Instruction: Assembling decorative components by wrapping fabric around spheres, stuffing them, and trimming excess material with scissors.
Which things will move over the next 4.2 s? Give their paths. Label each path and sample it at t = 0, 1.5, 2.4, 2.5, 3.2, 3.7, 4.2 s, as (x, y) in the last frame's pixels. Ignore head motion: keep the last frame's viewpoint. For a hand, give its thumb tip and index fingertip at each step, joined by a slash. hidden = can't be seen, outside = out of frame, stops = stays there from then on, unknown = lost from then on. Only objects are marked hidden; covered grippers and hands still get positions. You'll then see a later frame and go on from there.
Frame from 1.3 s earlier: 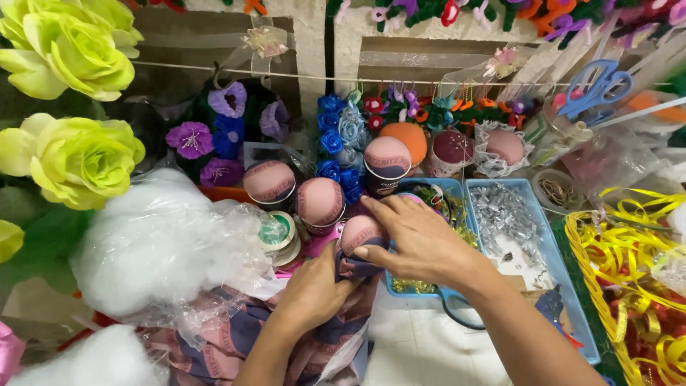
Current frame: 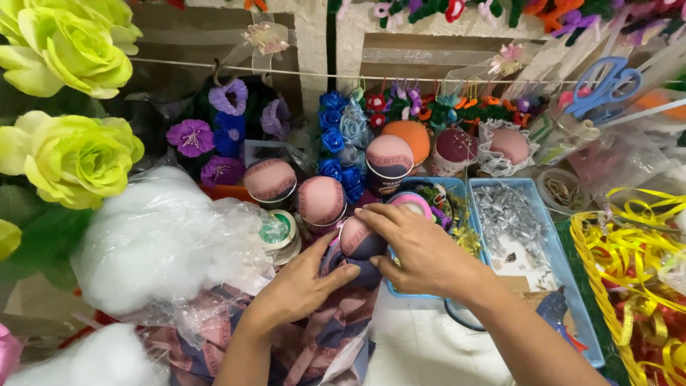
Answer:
pink and navy fabric with a wrapped ball: (352, 263) (252, 357) stops
black paper cup with pink fabric ball: (389, 164) (389, 163) (396, 160) (397, 160) (397, 161) (430, 266) (415, 356)
left hand: (360, 268)/(345, 227) (367, 166)/(366, 154) (377, 153)/(379, 137) (378, 154)/(380, 137) (371, 157)/(381, 143) (436, 309)/(415, 210) (411, 385)/(415, 307)
right hand: (377, 260)/(356, 211) (428, 218)/(421, 194) (407, 181)/(410, 157) (403, 181)/(409, 158) (388, 182)/(400, 126) (431, 297)/(442, 220) (432, 379)/(419, 312)

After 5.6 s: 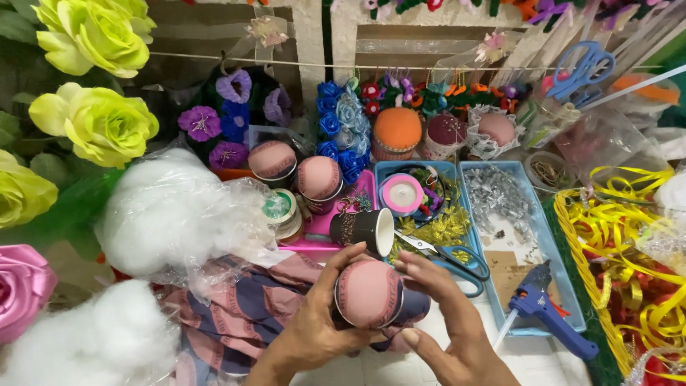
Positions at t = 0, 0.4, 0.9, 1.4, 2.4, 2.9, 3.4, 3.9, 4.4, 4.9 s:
black paper cup with pink fabric ball: (368, 294) (361, 286) (369, 297) (367, 293) (395, 270) (417, 264) (421, 270) (427, 271) (421, 275) (433, 267)
left hand: (383, 333)/(362, 246) (385, 310)/(357, 249) (384, 325)/(364, 260) (382, 318)/(360, 257) (422, 306)/(374, 217) (449, 291)/(396, 254) (453, 301)/(399, 261) (450, 296)/(416, 258) (405, 273)/(414, 246) (414, 268)/(415, 254)
right hand: (403, 332)/(404, 268) (383, 333)/(378, 297) (379, 334)/(386, 266) (375, 322)/(390, 259) (399, 305)/(428, 250) (415, 300)/(445, 251) (411, 303)/(438, 250) (422, 300)/(438, 246) (414, 306)/(424, 252) (419, 299)/(434, 242)

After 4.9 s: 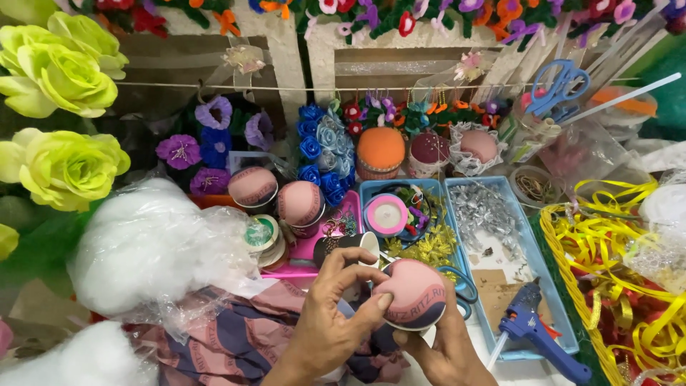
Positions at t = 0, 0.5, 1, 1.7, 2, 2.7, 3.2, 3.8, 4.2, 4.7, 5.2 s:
pink and navy fabric with a wrapped ball: (241, 335) (241, 335) (241, 335) (241, 335) (241, 335) (331, 344) (332, 330) (341, 367) (322, 370) (326, 366) (316, 368)
black paper cup with pink fabric ball: (409, 295) (393, 280) (359, 165) (357, 163) (363, 167) stops
left hand: (386, 299)/(389, 283) (391, 322)/(376, 251) (322, 270)/(314, 231) (320, 274)/(318, 238) (327, 291)/(328, 249) (294, 380)/(307, 321) outside/(172, 346) (321, 337)/(310, 307) (246, 338)/(244, 329) outside/(319, 358) outside
right hand: (397, 329)/(411, 267) (394, 320)/(409, 227) (347, 179)/(355, 136) (337, 178)/(354, 124) (366, 182)/(373, 131) (427, 333)/(417, 293) (490, 310)/(499, 260) (459, 361)/(436, 318) (437, 363)/(416, 314) (418, 348)/(392, 298) (417, 343)/(386, 299)

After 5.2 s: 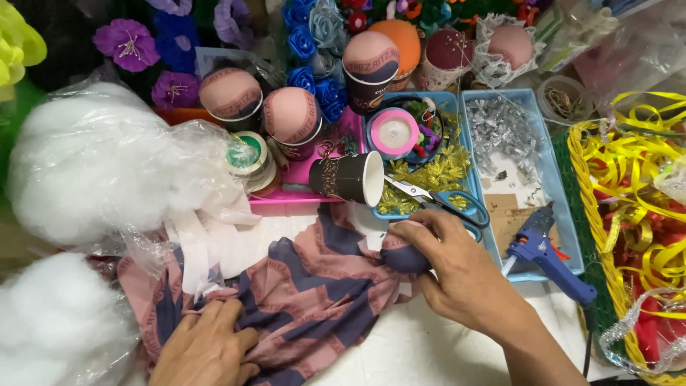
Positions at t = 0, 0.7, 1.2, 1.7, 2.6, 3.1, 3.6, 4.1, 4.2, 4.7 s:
pink and navy fabric with a wrapped ball: (316, 295) (323, 297) (327, 289) (322, 292) (312, 295) (310, 306) (312, 303) (323, 272) (327, 269) (329, 290)
blue and black handled scissors: (437, 203) (437, 203) (437, 203) (437, 203) (412, 192) (409, 197) (476, 249) (455, 342) (447, 346) (471, 308)
left hand: (260, 368)/(258, 337) (382, 286)/(374, 276) (335, 299)/(322, 299) (327, 301)/(329, 304) (321, 306)/(338, 284) (326, 321)/(324, 319) (317, 310)/(300, 303) (338, 284)/(357, 254) (347, 283)/(362, 253) (328, 273)/(349, 277)
right hand: (427, 271)/(395, 226) (430, 257)/(405, 220) (405, 257)/(370, 212) (405, 298)/(384, 279) (453, 238)/(451, 233) (452, 220)/(461, 210) (517, 288)/(520, 278) (589, 351)/(543, 346) (589, 348)/(548, 348) (508, 345)/(473, 356)

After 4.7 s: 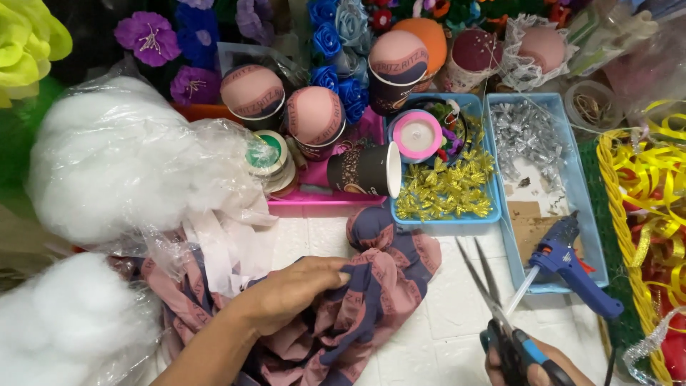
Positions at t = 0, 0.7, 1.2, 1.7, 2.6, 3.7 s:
pink and navy fabric with a wrapped ball: (348, 295) (327, 301) (323, 294) (322, 299) (346, 327) (334, 309)
blue and black handled scissors: (502, 322) (413, 310) (460, 328) (449, 323) (475, 229) (456, 350)
left hand: (347, 277)/(368, 281) (386, 295)/(367, 309) (354, 273)/(356, 282) (351, 306)/(364, 280) (380, 353)/(379, 349) (364, 300)/(357, 316)
right hand: (528, 355)/(489, 363) (425, 354)/(374, 323) (454, 368)/(443, 372) (496, 350)/(443, 344) (452, 244)/(454, 256) outside/(468, 354)

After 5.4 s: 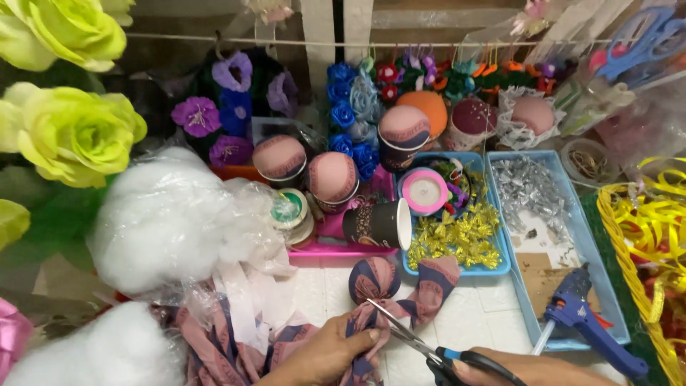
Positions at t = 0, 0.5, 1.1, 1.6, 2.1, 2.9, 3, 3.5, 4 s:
pink and navy fabric with a wrapped ball: (348, 332) (346, 336) (342, 344) (343, 348) (351, 338) (344, 334) (344, 336) (350, 337) (357, 336)
blue and black handled scissors: hidden hidden (422, 370) (412, 359) (429, 351) (436, 341) (437, 346) (458, 282) (442, 275)
left hand: (383, 332)/(385, 331) (374, 314)/(359, 334) (379, 335)/(360, 348) (389, 344)/(392, 353) (394, 348)/(384, 368) (381, 318)/(382, 338) (378, 319)/(379, 336) (383, 325)/(374, 340) (383, 333)/(372, 351)

